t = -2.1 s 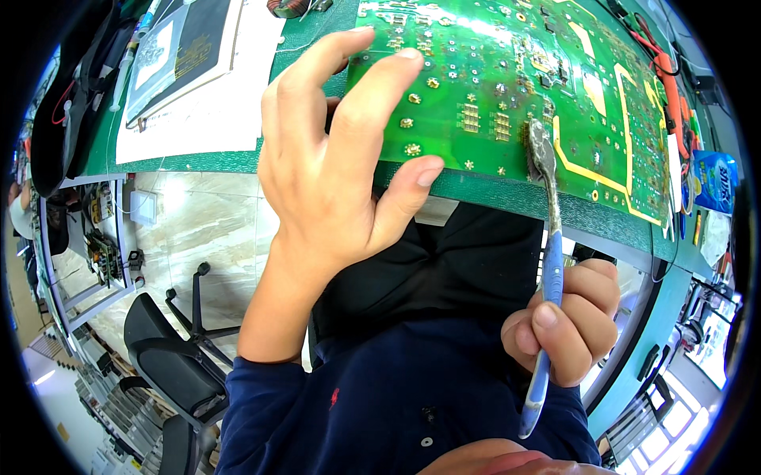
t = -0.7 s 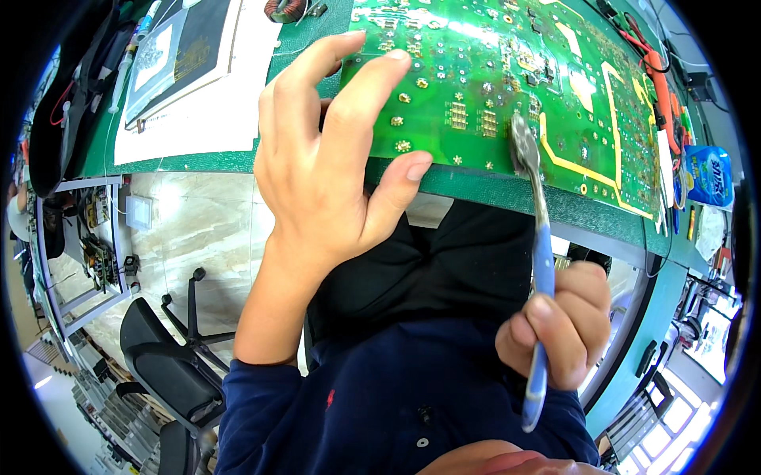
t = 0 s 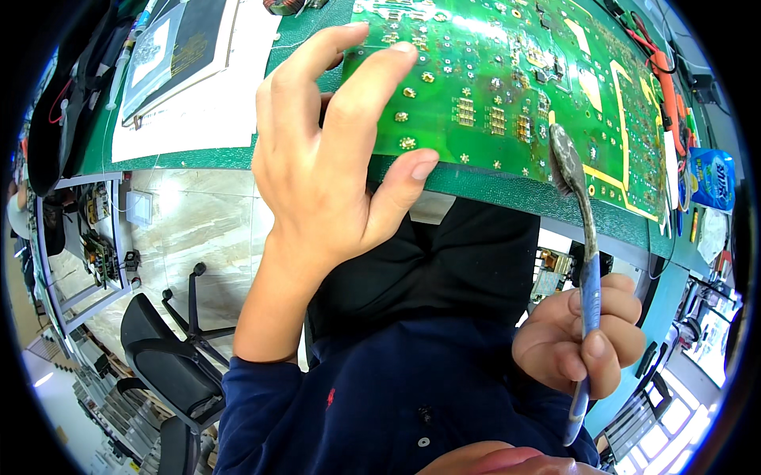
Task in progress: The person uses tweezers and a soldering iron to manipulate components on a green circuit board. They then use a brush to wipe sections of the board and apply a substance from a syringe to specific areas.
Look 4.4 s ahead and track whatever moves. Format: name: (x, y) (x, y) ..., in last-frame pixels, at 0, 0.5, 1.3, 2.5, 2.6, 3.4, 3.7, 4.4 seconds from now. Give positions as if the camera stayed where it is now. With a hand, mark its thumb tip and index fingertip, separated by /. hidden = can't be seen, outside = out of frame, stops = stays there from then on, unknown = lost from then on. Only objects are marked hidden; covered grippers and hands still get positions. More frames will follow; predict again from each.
blue-handled toothbrush: (591, 267) (593, 260) (567, 255) (571, 248) (588, 273) (574, 248) (577, 253) (609, 245)
right hand: (543, 371)/(585, 338) (568, 368)/(600, 315) (519, 356)/(555, 312) (542, 369)/(571, 322) (549, 372)/(576, 325) (541, 361)/(567, 313) (546, 361)/(567, 312) (604, 364)/(621, 301)

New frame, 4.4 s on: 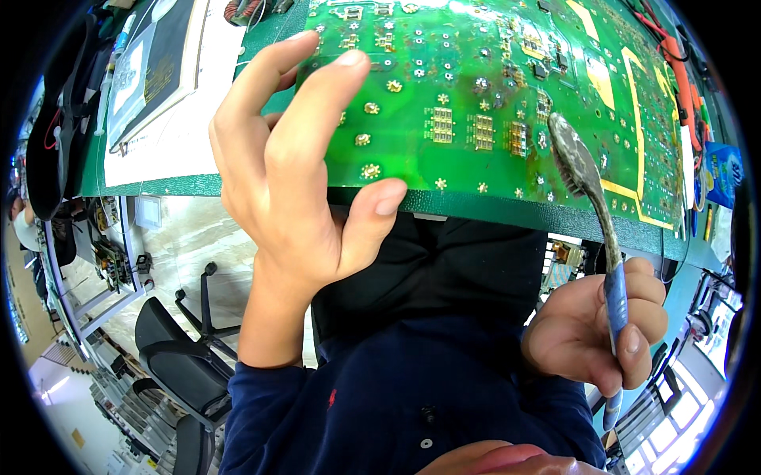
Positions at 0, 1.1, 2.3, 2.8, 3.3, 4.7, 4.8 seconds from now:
blue-handled toothbrush: (615, 273) (580, 287) hidden hidden hidden (613, 1) (613, 1)
left hand: (410, 181)/(342, 51) (407, 170)/(347, 57) (410, 160)/(362, 55) (406, 150)/(362, 51) (385, 147)/(347, 56) (392, 162)/(313, 60) (379, 162)/(306, 74)
right hand: (593, 405)/(620, 340) (568, 407)/(588, 342) (716, 308)/(727, 244) unknown

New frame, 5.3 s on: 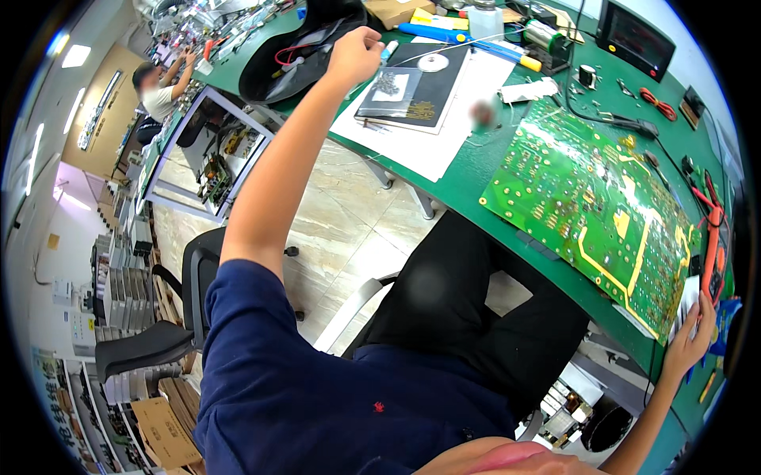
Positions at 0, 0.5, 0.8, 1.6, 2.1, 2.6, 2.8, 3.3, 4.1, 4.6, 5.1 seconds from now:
solder paste syringe with blue and white label: (386, 52) (391, 45) (380, 30) (452, 117) (439, 110) (421, 99) (431, 97) (451, 105) stops
black tweezers: (682, 325) (682, 325) (682, 325) (682, 325) (682, 325) (682, 325) (682, 325) (685, 339) (675, 255) (635, 248) (630, 250)
left hand: (381, 45)/(375, 38) (383, 54)/(379, 45) (374, 37)/(368, 29) (444, 143)/(441, 120) (428, 129)/(421, 100) (407, 115)/(414, 95) (413, 114)/(417, 93) (432, 119)/(433, 99) stops
right hand: (698, 307)/(704, 295) (697, 307)/(702, 295) (695, 305)/(700, 292) (701, 312)/(709, 299) (700, 317)/(706, 303) (704, 310)/(706, 298) (698, 311)/(699, 307) (688, 349)/(693, 343) (689, 273)/(687, 254) (660, 248)/(653, 236) (659, 247)/(651, 237)

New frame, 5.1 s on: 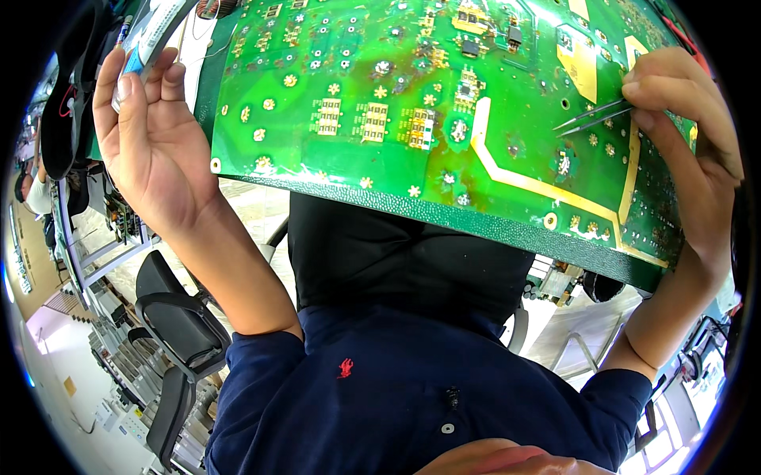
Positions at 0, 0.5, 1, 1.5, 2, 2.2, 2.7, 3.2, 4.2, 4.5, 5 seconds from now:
solder paste syringe with blue and white label: (152, 33) (148, 38) (154, 37) (154, 37) (154, 37) (155, 37) (152, 40) (153, 40) (160, 51) (162, 54) (210, 67)
black tweezers: (604, 113) (608, 134) (608, 137) (603, 118) (607, 91) (607, 89) (609, 114) (606, 117) (601, 125) (603, 123) (610, 114)
left hand: (119, 91)/(122, 57) (117, 98)/(120, 60) (117, 97)/(122, 58) (117, 95)/(119, 58) (117, 97)/(118, 60) (118, 97)/(118, 60) (116, 100)/(116, 62) (116, 100)/(116, 62) (110, 120)/(108, 66) (110, 125)/(111, 70) (115, 143)/(101, 77)
right hand: (660, 110)/(645, 92) (669, 136)/(660, 118) (667, 135)/(658, 119) (664, 120)/(646, 91) (662, 105)/(641, 74) (660, 106)/(638, 71) (665, 122)/(651, 91) (662, 122)/(649, 92) (655, 134)/(648, 103) (655, 136)/(644, 104) (662, 127)/(650, 98)

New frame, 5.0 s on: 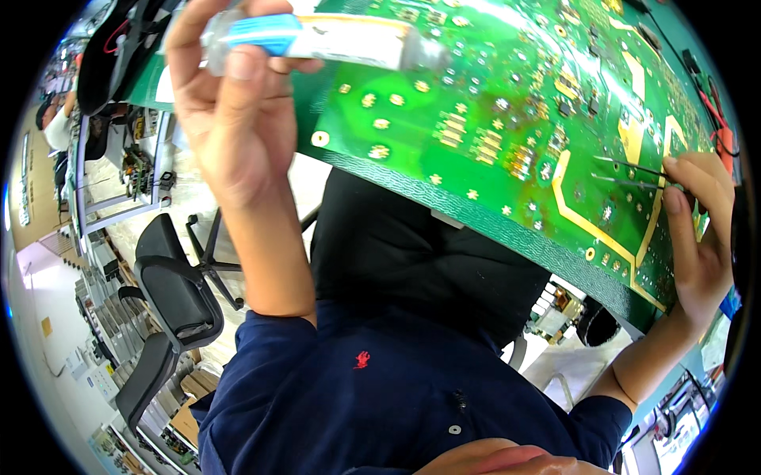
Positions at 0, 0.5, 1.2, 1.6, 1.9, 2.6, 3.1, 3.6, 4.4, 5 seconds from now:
solder paste syringe with blue and white label: (327, 40) (313, 35) (529, 110) (475, 86) (410, 75) (341, 38) (394, 39) (395, 45) (393, 51) outside
black tweezers: (642, 177) (645, 159) (640, 175) (637, 178) (641, 169) (706, 144) (597, 136) (602, 143) (601, 148) (666, 294)
left hand: (205, 78)/(200, 6) (180, 71)/outside (380, 103)/outside (212, 160)/outside (169, 183)/(202, 8) (212, 89)/(203, 4) (300, 53)/outside (306, 51)/outside (276, 50)/outside (225, 15)/outside
right hand: (678, 193)/(675, 169) (673, 181)/(673, 159) (660, 191)/(662, 167) (664, 195)/(668, 172) (671, 188)/(671, 163) unknown

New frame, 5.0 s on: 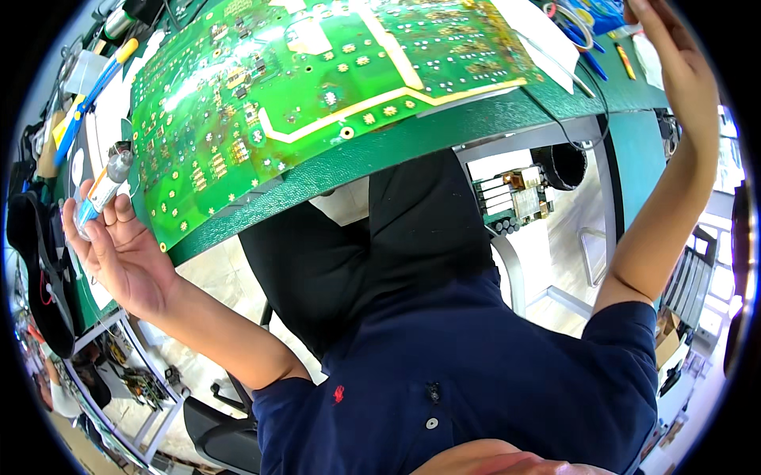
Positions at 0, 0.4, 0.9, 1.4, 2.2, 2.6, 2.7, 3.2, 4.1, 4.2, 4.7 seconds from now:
solder paste syringe with blue and white label: (102, 192) (111, 175) (110, 174) (109, 179) (138, 180) (156, 182) (161, 174) (176, 166) stops
black tweezers: (530, 77) (591, 97) (596, 104) (609, 82) (312, 5) (319, 31) (320, 30) (288, 52) (291, 56) (292, 55) (284, 56)
left hand: (89, 227)/(77, 198) (94, 213)/(80, 185) (95, 209)/(82, 184) (95, 212)/(81, 187) (115, 232)/(82, 192) (140, 230)/(99, 220) (150, 224)/(108, 224) (170, 216)/(130, 232) stops
right hand: (643, 28)/(631, 14) (610, 107)/(605, 102) (614, 115)/(609, 110) (628, 103)/(616, 92) outside (350, 5)/(344, 1) (348, 5)/outside (308, 37)/(312, 31) (316, 42)/(308, 35) (318, 43)/(309, 35) (305, 52)/(306, 34)

